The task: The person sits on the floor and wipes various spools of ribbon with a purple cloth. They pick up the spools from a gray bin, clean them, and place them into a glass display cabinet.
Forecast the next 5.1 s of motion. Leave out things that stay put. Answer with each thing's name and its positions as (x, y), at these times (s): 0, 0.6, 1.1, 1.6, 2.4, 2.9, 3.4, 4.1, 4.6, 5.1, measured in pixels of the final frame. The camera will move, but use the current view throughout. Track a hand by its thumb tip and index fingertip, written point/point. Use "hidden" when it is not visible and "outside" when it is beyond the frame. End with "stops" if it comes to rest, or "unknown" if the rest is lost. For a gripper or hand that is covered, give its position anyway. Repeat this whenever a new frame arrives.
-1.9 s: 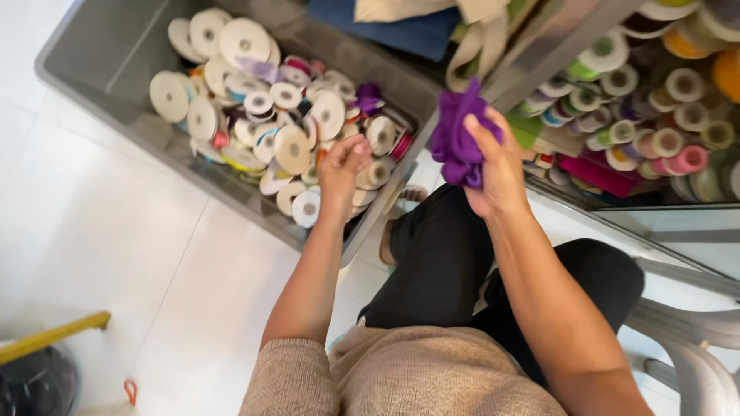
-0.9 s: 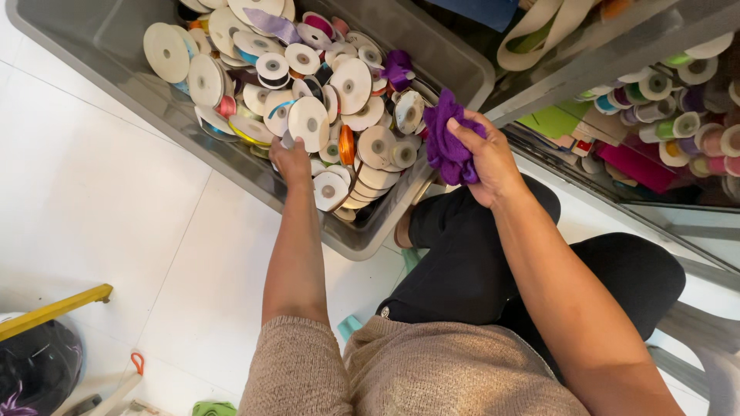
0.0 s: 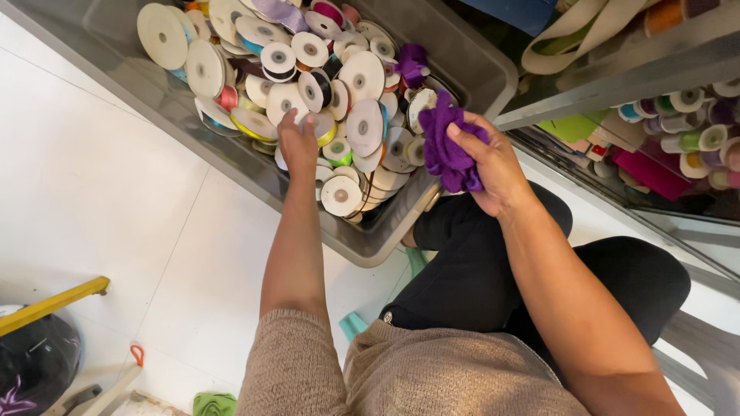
purple cloth: (450, 142) (455, 141) (468, 145) (558, 143) outside outside outside outside outside outside
yellow ribbon spool: hidden (320, 125) (356, 139) (512, 156) (724, 156) outside outside outside outside outside
left hand: (310, 118)/(294, 110) (321, 128)/(297, 122) (356, 149)/(324, 129) (509, 174)/(501, 115) (629, 197)/(687, 107) (735, 256)/outside outside outside outside outside
right hand: (448, 124)/(446, 111) (450, 122)/(450, 110) (457, 151)/(461, 127) (538, 167)/(566, 124) (708, 241)/outside outside outside outside outside outside

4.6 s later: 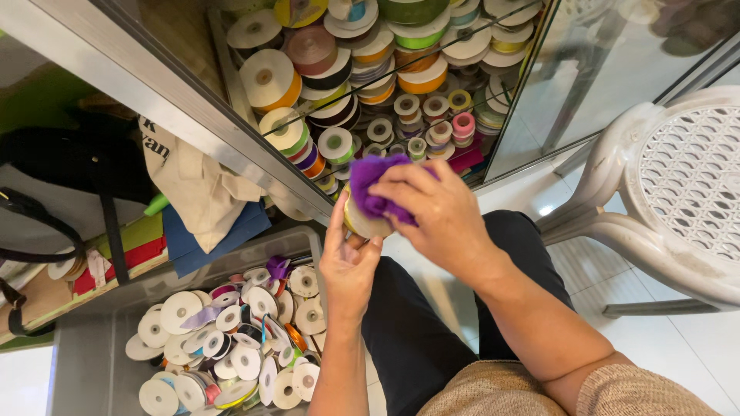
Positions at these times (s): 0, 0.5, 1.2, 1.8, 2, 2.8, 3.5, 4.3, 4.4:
purple cloth: (379, 187) (385, 198) (382, 203) (383, 195) (393, 194) (479, 133) (487, 74) (487, 61) (475, 85)
yellow ribbon spool: (368, 211) (353, 202) (354, 199) (374, 208) (382, 186) (433, 113) (499, 5) outside outside
left hand: (383, 236)/(343, 193) (368, 234)/(325, 193) (366, 231)/(324, 189) (388, 230)/(357, 188) (392, 219)/(356, 176) (425, 137)/(399, 110) (483, 20)/outside (483, 13)/outside (464, 43)/(462, 30)
right hand: (387, 211)/(374, 193) (398, 223)/(381, 205) (398, 231)/(379, 213) (398, 223)/(381, 205) (407, 222)/(392, 202) (488, 111)/(483, 107) (511, 44)/(509, 50) (497, 39)/(495, 39) (478, 59)/(482, 61)

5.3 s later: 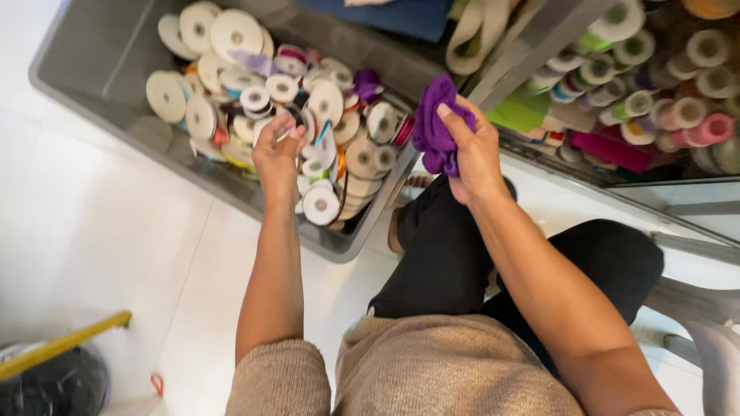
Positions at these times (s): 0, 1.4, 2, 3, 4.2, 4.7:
purple cloth: (441, 125) (402, 154) (444, 147) (691, 201) outside (664, 91)
pink ribbon spool: hidden (309, 178) (370, 136) (661, 122) outside (673, 12)
left hand: (295, 131)/(287, 116) (311, 195)/(300, 173) (366, 143)/(355, 119) (633, 148)/(628, 95) outside (689, 40)/outside
right hand: (440, 107)/(443, 96) (391, 144)/(394, 129) (440, 133)/(442, 114) (672, 192)/(713, 162) outside (673, 66)/(695, 43)

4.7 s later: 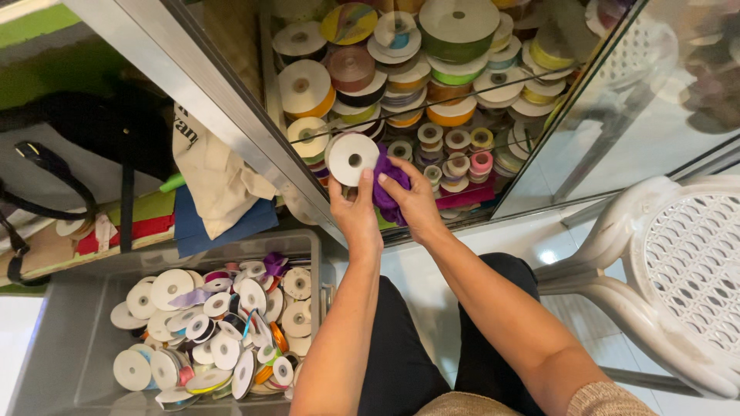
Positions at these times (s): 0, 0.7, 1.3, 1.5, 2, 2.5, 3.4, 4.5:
purple cloth: (390, 187) (344, 146) (371, 164) (386, 192) (301, 281) (293, 287) (292, 294) (299, 286)
pink ribbon spool: (353, 159) (305, 120) stops
left hand: (369, 166)/(336, 159) (336, 166)/(320, 154) (362, 202)/(331, 177) (326, 250)/(311, 231) (223, 350)/(212, 343) (249, 371)/(245, 364) (243, 379)/(246, 376) (256, 370)/(246, 380)
right hand: (378, 177)/(383, 159) (327, 144)/(332, 124) (367, 146)/(372, 134) (386, 176)/(391, 162) (296, 277)/(292, 264) (287, 280)/(283, 271) (284, 286)/(281, 277) (288, 283)/(287, 269)

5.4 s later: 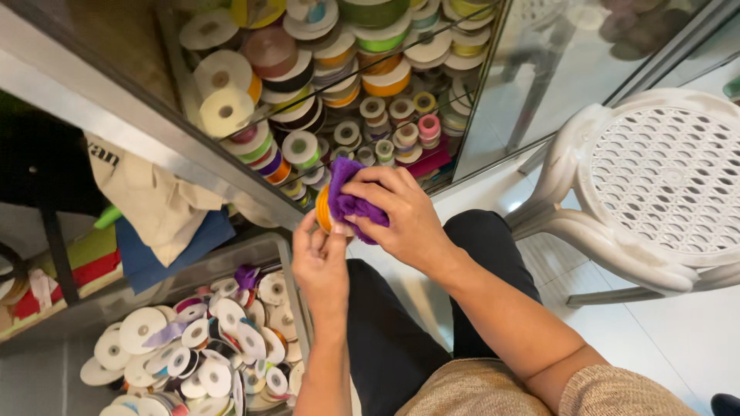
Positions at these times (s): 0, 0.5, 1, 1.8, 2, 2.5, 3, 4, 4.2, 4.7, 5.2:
purple cloth: (354, 199) (379, 201) (380, 189) (394, 177) (381, 199) (399, 185) (371, 211) (388, 194) (384, 191) (385, 193) (377, 191)
orange ribbon spool: (333, 209) (347, 185) (365, 191) (375, 198) (361, 189) (381, 211) (362, 201) (359, 204) (368, 206) (365, 202) (343, 178)
left hand: (336, 229)/(318, 211) (338, 208)/(312, 182) (374, 218)/(341, 185) (377, 217)/(350, 188) (358, 212)/(329, 186) (374, 234)/(350, 206) (359, 228)/(333, 200) (358, 227)/(329, 201) (367, 230)/(340, 202) (363, 224)/(337, 198) (339, 199)/(320, 185)
right hand: (347, 216)/(344, 189) (378, 217)/(372, 191) (384, 214)/(375, 189) (400, 205)/(388, 179) (392, 224)/(377, 202) (408, 210)/(396, 186) (383, 238)/(368, 215) (391, 216)/(384, 193) (391, 218)/(384, 195) (390, 217)/(381, 191) (376, 207)/(369, 183)

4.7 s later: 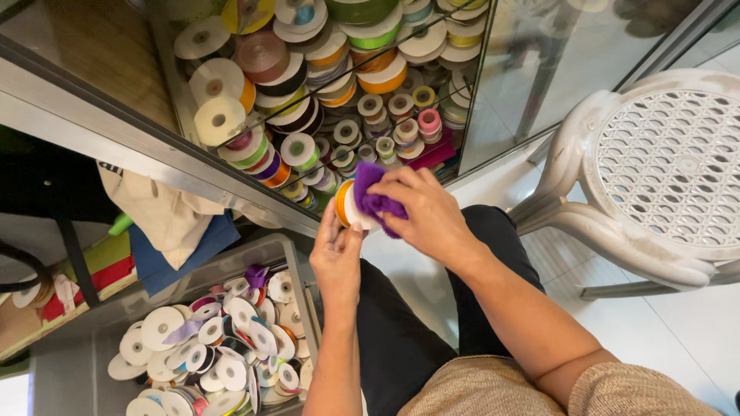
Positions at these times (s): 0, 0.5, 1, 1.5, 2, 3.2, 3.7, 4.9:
purple cloth: (377, 195) (369, 192) (333, 152) (314, 149) (323, 155) (254, 307) (259, 298) (296, 274)
orange ribbon spool: (356, 205) (334, 181) (294, 149) (280, 146) stops
left hand: (357, 226)/(331, 201) (332, 202)/(315, 188) (303, 165)/(303, 167) (304, 162)/(310, 162) (308, 163)/(319, 163) (258, 345)/(252, 339) (237, 340)/(223, 357) (231, 343)/(233, 356)
right hand: (383, 218)/(372, 193) (369, 209)/(361, 185) (318, 151)/(323, 134) (298, 151)/(305, 130) (310, 153)/(317, 133) (245, 320)/(239, 301) (252, 311)/(248, 293) (291, 283)/(285, 264)

